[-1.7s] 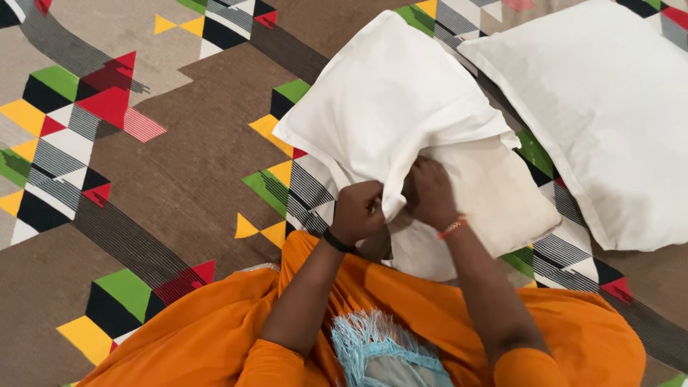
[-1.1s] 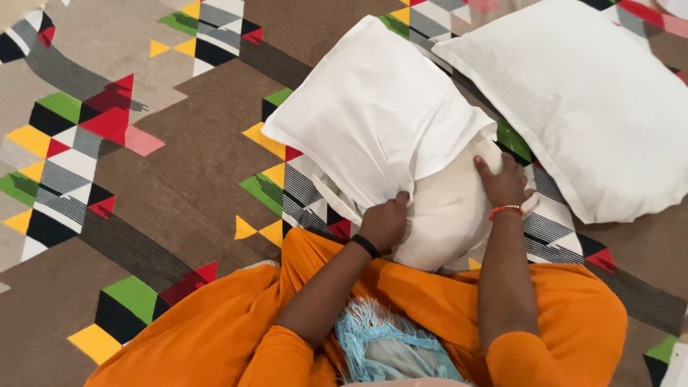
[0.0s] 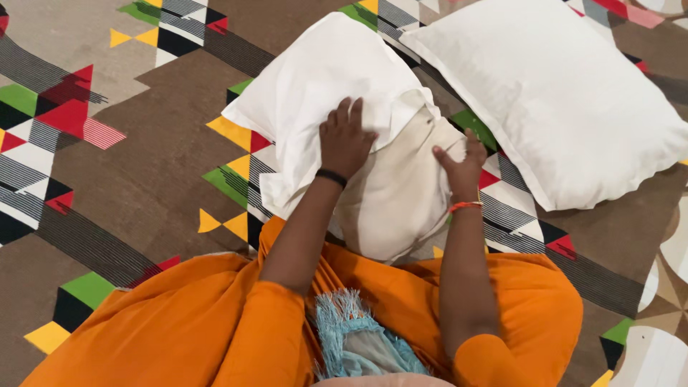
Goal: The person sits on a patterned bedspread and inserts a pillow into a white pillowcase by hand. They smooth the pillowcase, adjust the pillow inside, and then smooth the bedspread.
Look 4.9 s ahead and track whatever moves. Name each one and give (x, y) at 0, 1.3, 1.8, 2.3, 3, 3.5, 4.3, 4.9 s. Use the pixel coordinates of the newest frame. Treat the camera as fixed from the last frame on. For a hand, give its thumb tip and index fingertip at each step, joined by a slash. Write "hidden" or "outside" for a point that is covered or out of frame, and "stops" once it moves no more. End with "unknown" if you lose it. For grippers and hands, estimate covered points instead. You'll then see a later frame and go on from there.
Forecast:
white pillowcase: (328, 97) (340, 105) (347, 95) (322, 81) (312, 53) (311, 57) (310, 64) (319, 73)
beige pillow: (400, 188) (393, 194) (400, 190) (364, 182) hidden hidden hidden (374, 138)
left hand: (375, 137)/(359, 101) (323, 152)/(313, 140) (314, 158)/(303, 131) (278, 169)/(260, 139) (286, 146)/(275, 125) (281, 160)/(279, 135) (290, 165)/(283, 132) (380, 192)/(390, 153)
right hand: (437, 150)/(466, 132) (478, 153)/(459, 141) (427, 157)/(433, 142) (375, 175)/(379, 160) unknown

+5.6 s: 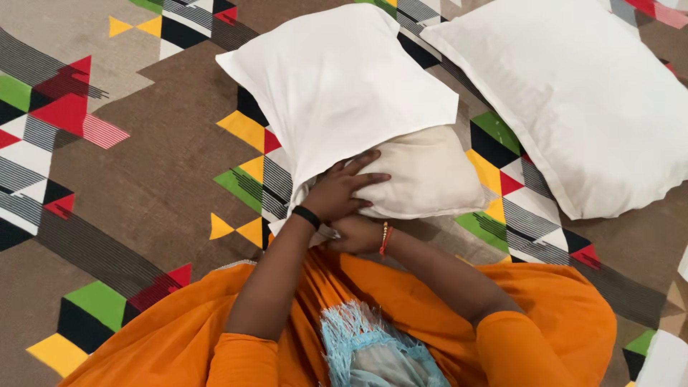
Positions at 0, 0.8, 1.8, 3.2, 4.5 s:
white pillowcase: (342, 88) (336, 89) (342, 83) (335, 88) (335, 114)
beige pillow: (414, 172) (409, 168) (405, 169) (381, 174) (392, 179)
left hand: (367, 206)/(388, 177) (356, 208)/(367, 172) (367, 205)/(379, 173) (390, 204)/(407, 186) (407, 221)/(418, 202)
right hand: (329, 247)/(316, 228) (357, 213)/(359, 220) (361, 222)/(366, 221) (371, 218)/(361, 198) (551, 176)/(552, 179)

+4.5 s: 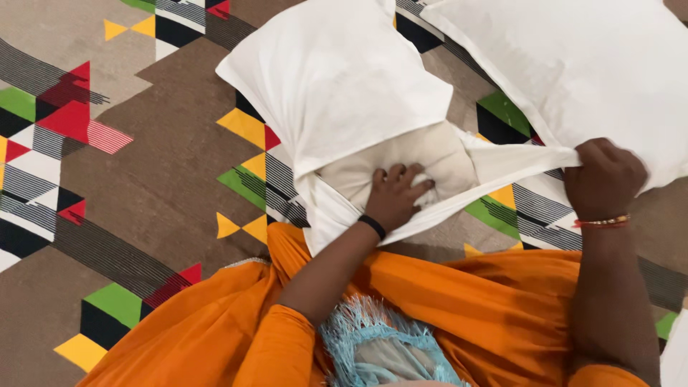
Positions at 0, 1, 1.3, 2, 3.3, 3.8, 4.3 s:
beige pillow: (403, 163) (417, 168) (404, 166) (398, 170) (366, 144) (374, 148) (379, 145)
left hand: (417, 206)/(429, 187) (341, 163)/(338, 159) (286, 159)/(288, 163) (303, 160)/(310, 157) (359, 178)/(350, 147) (360, 185)/(352, 157) (348, 202)/(331, 195)
right hand: (571, 158)/(572, 162) (349, 176)/(350, 154) (350, 165)/(372, 136) (402, 154)/(436, 123) (362, 174)/(365, 141) (367, 169)/(373, 137) (363, 224)/(359, 222)

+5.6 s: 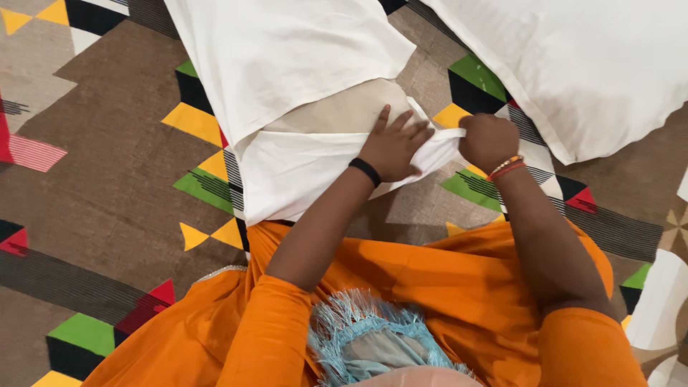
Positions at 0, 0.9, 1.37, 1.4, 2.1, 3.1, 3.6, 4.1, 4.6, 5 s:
white pillowcase: (306, 70) (302, 76) (301, 83) (302, 84) (304, 93) (297, 90) (313, 105) (317, 90) (308, 95) (311, 94)
beige pillow: (344, 113) (283, 134) (283, 134) (283, 134) hidden hidden (296, 168) hidden hidden hidden
left hand: (420, 165)/(429, 127) (373, 130)/(365, 122) (351, 115)/(343, 110) (351, 118)/(344, 111) (345, 148)/(350, 130) (260, 125)/(234, 118) (285, 125)/(267, 111) (331, 142)/(332, 140) (329, 170)/(314, 177) (331, 178)/(317, 179)
right hand: (467, 135)/(465, 132) (441, 111)/(444, 100) (423, 135)/(415, 93) (421, 135)/(414, 93) (355, 185)/(350, 157) (350, 131)/(375, 102) (375, 132)/(391, 116) (367, 116)/(369, 119) (358, 77)/(396, 46) (366, 87)/(396, 67)

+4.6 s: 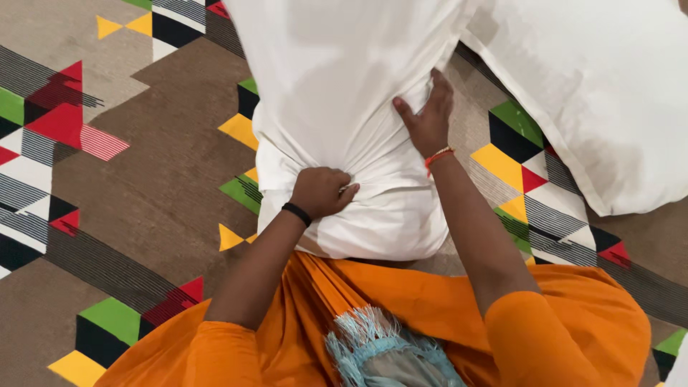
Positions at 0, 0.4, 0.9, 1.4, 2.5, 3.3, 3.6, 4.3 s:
left hand: (357, 186)/(341, 191) (358, 194)/(344, 194) (350, 139)/(344, 114) (360, 152)/(350, 123) (364, 170)/(364, 147) (366, 175)/(363, 151) (364, 174)/(360, 145) (368, 168)/(366, 139)
right hand: (393, 100)/(433, 74) (398, 110)/(428, 94) (348, 118)/(357, 82) (358, 92)/(368, 57) (308, 181)/(286, 153) (302, 121)/(298, 79) (295, 105)/(296, 61) (401, 141)/(422, 118)

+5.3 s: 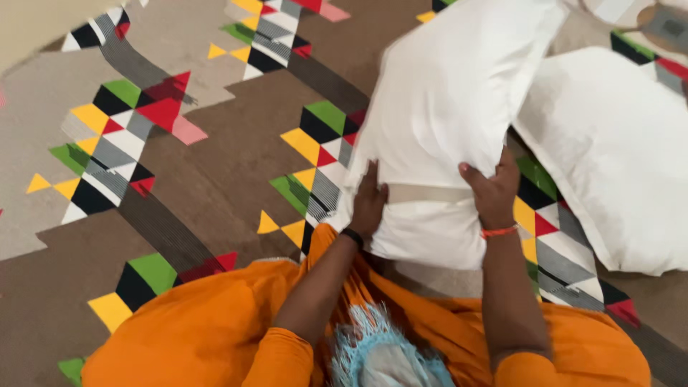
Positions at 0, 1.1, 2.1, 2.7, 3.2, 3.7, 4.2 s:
white pillowcase: (441, 129) (332, 147) (344, 139) (354, 136) (346, 152) (351, 141) (341, 134)
beige pillow: (425, 193) (274, 163) hidden hidden hidden hidden hidden
left hand: (387, 185)/(375, 160) (289, 185)/(301, 182) (269, 180)/(262, 181) (382, 180)/(376, 155) (389, 244)/(397, 211) (388, 246)/(398, 217) (388, 212)/(388, 177)
right hand: (461, 167)/(472, 141) (366, 157)/(371, 130) (420, 143)/(423, 139) (373, 147)/(371, 126) (362, 155)/(359, 124) (338, 182)/(322, 150) (349, 123)/(352, 93)

